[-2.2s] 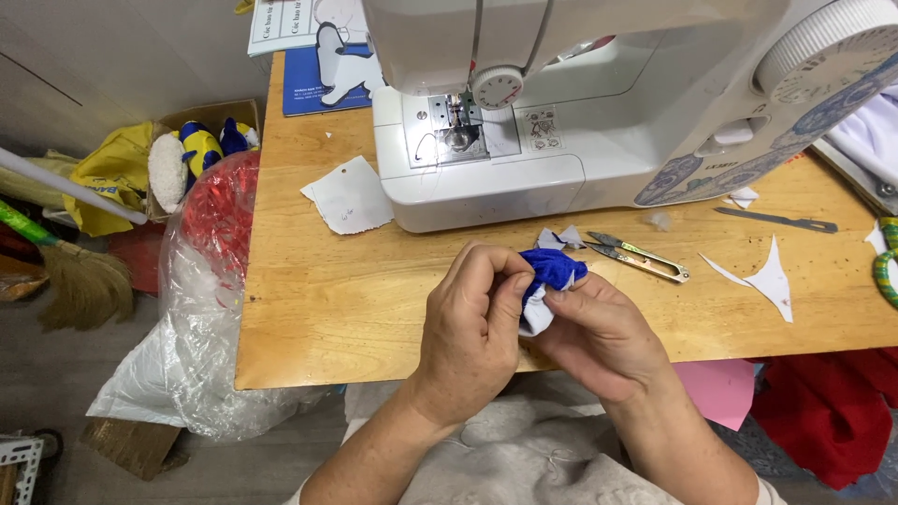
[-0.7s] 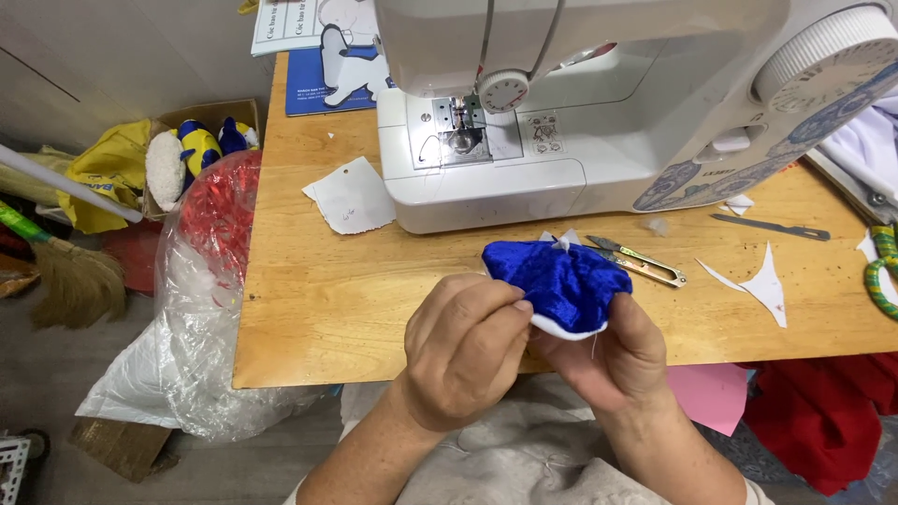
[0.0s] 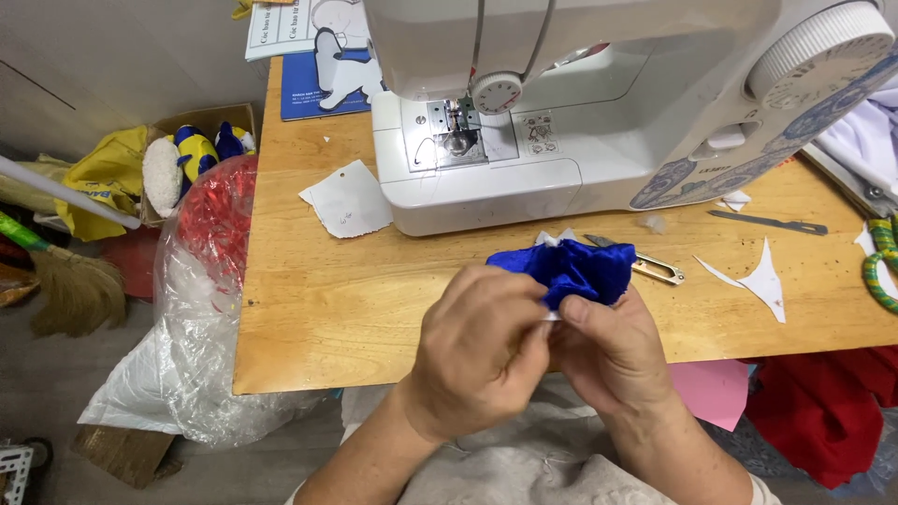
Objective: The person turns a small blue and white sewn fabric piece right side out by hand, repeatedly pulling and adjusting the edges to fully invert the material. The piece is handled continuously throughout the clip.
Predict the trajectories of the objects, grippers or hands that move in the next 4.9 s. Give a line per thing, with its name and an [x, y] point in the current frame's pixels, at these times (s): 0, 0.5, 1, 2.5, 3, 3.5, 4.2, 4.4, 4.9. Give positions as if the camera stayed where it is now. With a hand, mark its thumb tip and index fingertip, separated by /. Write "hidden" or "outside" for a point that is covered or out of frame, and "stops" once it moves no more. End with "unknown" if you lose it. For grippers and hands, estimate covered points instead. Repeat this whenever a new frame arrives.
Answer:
blue and white sewn fabric piece: [564, 275] [546, 271] [548, 277] [556, 282] [561, 286] [553, 284] [565, 291] [570, 300] [558, 296]
left hand: [539, 320]/[541, 310] [496, 285]/[508, 280] [504, 289]/[507, 297] [530, 275]/[525, 299] [537, 273]/[518, 303] [531, 270]/[514, 296] [541, 286]/[545, 248] [542, 282]/[553, 259] [514, 260]/[521, 249]
right hand: [567, 305]/[559, 264] [521, 310]/[521, 284] [544, 307]/[533, 292] [572, 291]/[541, 254] [553, 313]/[556, 307] [565, 314]/[529, 265] [577, 318]/[531, 262] [609, 325]/[547, 264] [592, 304]/[558, 284]

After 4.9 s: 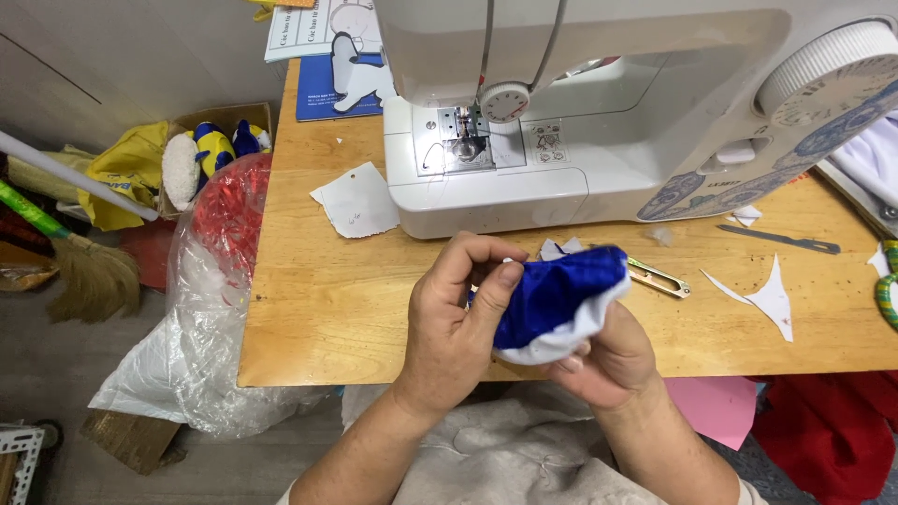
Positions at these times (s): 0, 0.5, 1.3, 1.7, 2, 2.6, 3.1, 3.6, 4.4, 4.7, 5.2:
blue and white sewn fabric piece: [554, 303] [535, 256] [520, 266] [523, 280] [511, 278] [519, 305] [563, 324] [572, 363] [600, 348] [609, 351] [590, 340]
left hand: [510, 266]/[518, 255] [504, 262]/[500, 264] [502, 275]/[473, 253] [517, 277]/[503, 265] [485, 249]/[491, 284] [524, 312]/[562, 264] [558, 332]/[541, 332] [572, 400]/[560, 357] [584, 397]/[591, 402] [586, 413]/[570, 361] [540, 308]/[534, 312]
right hand: [589, 312]/[557, 291] [586, 263]/[532, 267] [580, 264]/[561, 322] [559, 296]/[553, 313] [553, 274]/[536, 285] [515, 358]/[509, 351] [572, 356]/[575, 339] [596, 365]/[609, 349] [619, 366]/[658, 363] [596, 357]/[655, 378] [592, 368]/[646, 395]

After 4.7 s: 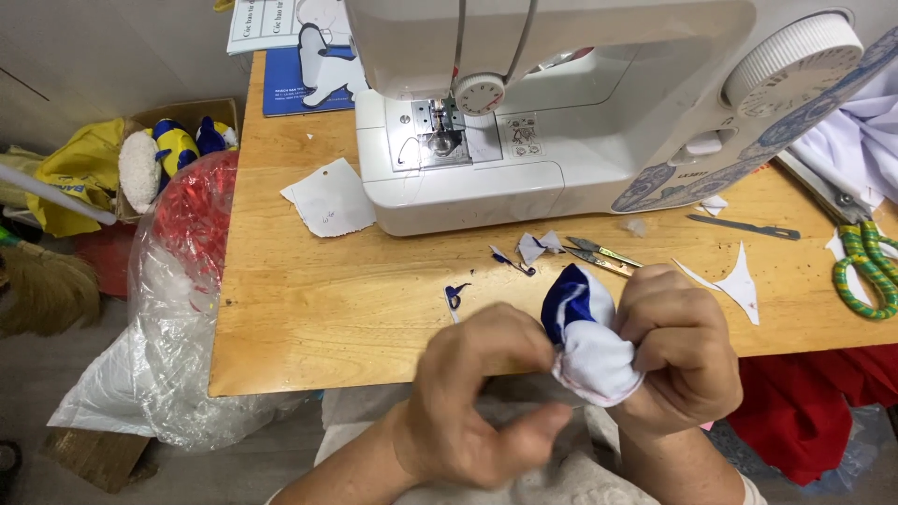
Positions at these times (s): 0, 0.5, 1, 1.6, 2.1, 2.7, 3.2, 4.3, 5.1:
blue and white sewn fabric piece: [588, 341] [569, 331] [548, 325] [564, 331] [585, 306] [579, 335] [582, 338] [594, 340] [604, 346]
left hand: [568, 404]/[550, 353] [519, 301]/[514, 305] [479, 297]/[474, 298] [578, 362]/[545, 300] [592, 356]/[587, 331] [548, 295]/[519, 234] [523, 289]/[525, 283] [530, 332]/[575, 266] [529, 324]/[565, 263]
right hand: [576, 347]/[633, 366] [572, 359]/[625, 383] [582, 374]/[592, 382] [594, 330]/[611, 291] [596, 303]/[619, 313] [579, 311]/[603, 291] [581, 287]/[595, 281] [576, 283]/[591, 297] [569, 316]/[584, 329]

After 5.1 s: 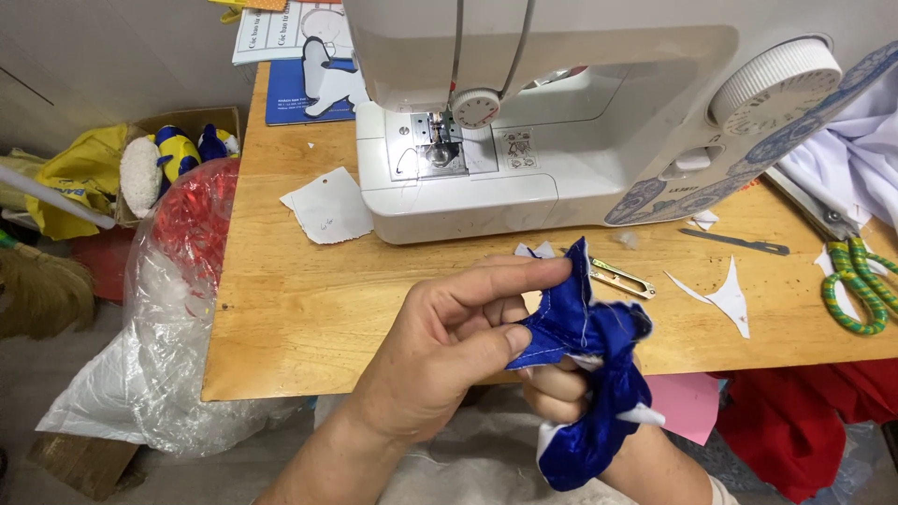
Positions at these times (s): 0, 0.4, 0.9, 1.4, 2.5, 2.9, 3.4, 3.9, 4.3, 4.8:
blue and white sewn fabric piece: [600, 358] [582, 359] [578, 374] [589, 348] [593, 353] [589, 348] [591, 362] [587, 355] [575, 367] [571, 374]
left hand: [528, 335]/[563, 275] [560, 333]/[555, 324] [539, 297]/[537, 302] [556, 323]/[547, 296] [590, 363]/[570, 293] [578, 335]/[561, 330] [569, 333]/[558, 328] [563, 328]/[551, 326] [544, 308]/[542, 296] [558, 383]/[579, 310]
right hand: [566, 328]/[581, 341] [557, 319]/[574, 337] [559, 333]/[578, 348] [571, 298]/[573, 310] [574, 339]/[576, 344] [556, 344]/[563, 314] [582, 340]/[572, 323] [590, 337]/[582, 329] [593, 345]/[572, 340] [557, 368]/[562, 274]

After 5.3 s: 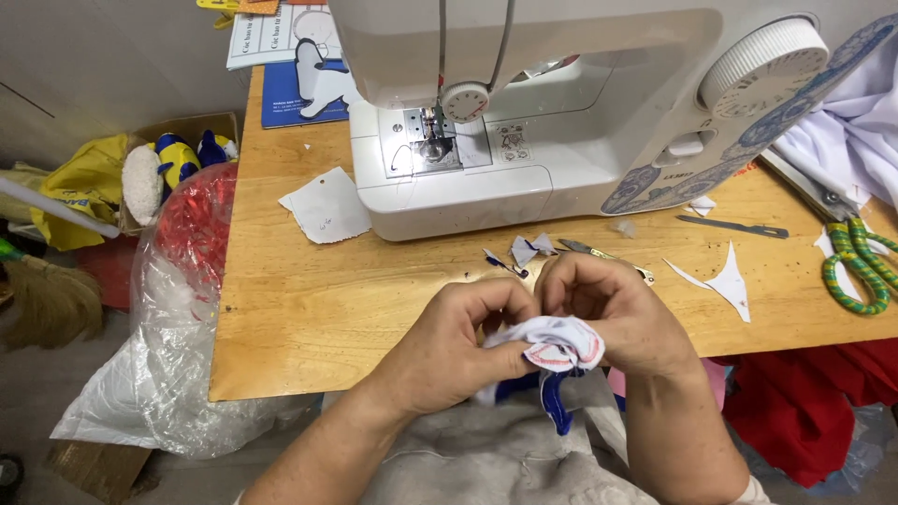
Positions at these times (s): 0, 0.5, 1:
blue and white sewn fabric piece: [550, 353] [524, 321] [506, 326]
left hand: [555, 357]/[538, 343] [517, 311]/[521, 297] [508, 308]/[508, 298]
right hand: [552, 342]/[555, 311] [534, 321]/[538, 297] [518, 317]/[527, 303]

